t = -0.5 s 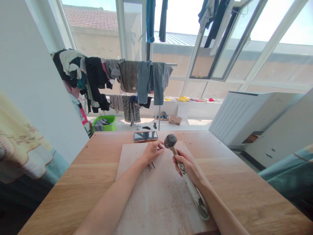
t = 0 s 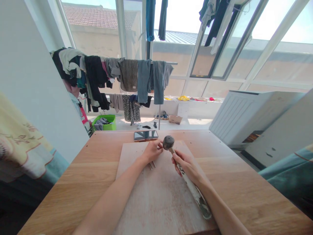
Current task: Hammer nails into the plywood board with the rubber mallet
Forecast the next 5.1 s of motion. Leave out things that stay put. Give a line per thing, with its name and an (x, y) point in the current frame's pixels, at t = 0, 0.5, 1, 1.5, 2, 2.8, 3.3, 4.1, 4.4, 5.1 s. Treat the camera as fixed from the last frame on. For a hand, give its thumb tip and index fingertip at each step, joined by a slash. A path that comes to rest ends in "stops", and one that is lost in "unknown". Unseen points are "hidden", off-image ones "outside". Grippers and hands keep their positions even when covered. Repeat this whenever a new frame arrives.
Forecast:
rubber mallet: (185, 175) (186, 175) (186, 175) (187, 175) (187, 175) (176, 172) (175, 174) stops
metal nail: hidden hidden (152, 162) (158, 147) (157, 148) stops
metal nail: hidden hidden hidden hidden hidden hidden hidden (149, 160) (152, 143) (153, 147)
left hand: (162, 149)/(166, 146) (160, 149)/(162, 147) (150, 162)/(151, 159) (155, 150)/(158, 149) (155, 150)/(159, 149) (158, 149)/(159, 147) (158, 149)/(159, 144) (147, 160)/(147, 158) (152, 148)/(155, 144) (152, 148)/(153, 147)
right hand: (172, 153)/(175, 161) (172, 153)/(175, 160) (173, 153)/(175, 160) (174, 153)/(175, 159) (173, 153)/(175, 160) (166, 148)/(168, 155) (164, 152)/(164, 157) stops

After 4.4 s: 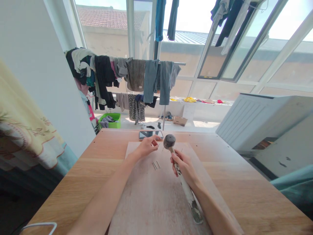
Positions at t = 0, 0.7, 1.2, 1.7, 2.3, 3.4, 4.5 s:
rubber mallet: (182, 177) (180, 177) (177, 177) (176, 177) (180, 176) (177, 172) (165, 176)
metal nail: (154, 166) (154, 166) (154, 166) (154, 166) (154, 166) (152, 147) (151, 148)
left hand: (157, 148)/(160, 144) (158, 148)/(159, 147) (157, 150)/(159, 145) (155, 150)/(159, 145) (157, 154)/(157, 147) (152, 148)/(153, 148) (151, 150)/(153, 144)
right hand: (171, 153)/(170, 157) (170, 153)/(170, 158) (167, 154)/(167, 159) (165, 155)/(165, 161) (169, 152)/(169, 158) (167, 147)/(168, 154) (156, 153)/(155, 155)

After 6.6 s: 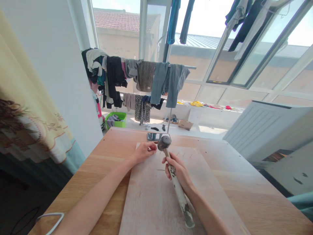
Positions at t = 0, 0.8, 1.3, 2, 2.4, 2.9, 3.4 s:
rubber mallet: (176, 180) (176, 179) (179, 179) (177, 179) (173, 179) (160, 177) (163, 177)
metal nail: (161, 170) (161, 170) (159, 169) (151, 150) stops
left hand: (156, 151)/(156, 151) (158, 153)/(157, 149) (155, 169)/(157, 168) (149, 151)/(152, 152) (150, 153)/(153, 148) stops
right hand: (167, 157)/(164, 160) (167, 157)/(163, 154) (172, 155)/(168, 151) (170, 155)/(167, 151) (164, 157)/(160, 152) (155, 156)/(152, 152) (161, 154)/(159, 150)

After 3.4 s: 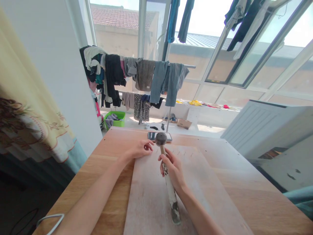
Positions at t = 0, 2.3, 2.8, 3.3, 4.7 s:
rubber mallet: (167, 177) (192, 189) stops
plywood board: (176, 187) (221, 188) (171, 184) stops
metal nail: (192, 154) (192, 154) (192, 154) (192, 154) (179, 150)
left hand: (151, 153)/(153, 148) (185, 190)/(190, 190) (127, 186)/(134, 186) (149, 153)/(150, 146) (151, 150)/(148, 149)

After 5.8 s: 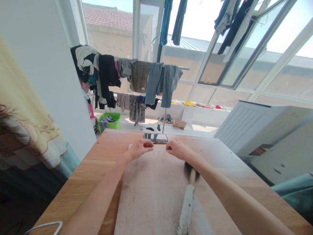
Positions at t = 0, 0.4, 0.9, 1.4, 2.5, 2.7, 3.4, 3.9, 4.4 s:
plywood board: (167, 187) (167, 187) (167, 187) (167, 187) (167, 187) (167, 188) (121, 178) (143, 181) (168, 186)
left hand: (153, 150)/(153, 150) (155, 152)/(156, 153) (156, 149)/(156, 148) (162, 153)/(160, 149) (152, 197)/(154, 188) (123, 234)/(133, 208) (75, 193)/(75, 179) (100, 209)/(102, 191) (129, 196)/(132, 189)

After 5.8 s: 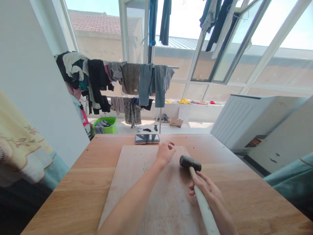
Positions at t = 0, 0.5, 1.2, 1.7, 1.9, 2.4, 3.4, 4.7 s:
rubber mallet: (200, 192) (200, 172) (195, 176) (195, 176) (195, 176) (195, 176) (195, 176) (195, 180)
left hand: (173, 150)/(174, 146) (175, 152)/(177, 150) (177, 153)/(179, 152) stops
right hand: (193, 175)/(193, 172) (189, 156)/(189, 154) (184, 157)/(184, 156) (184, 157)/(184, 156) (184, 157)/(184, 157) (185, 157)/(184, 157) (183, 158)/(183, 159) (183, 157)/(182, 157)

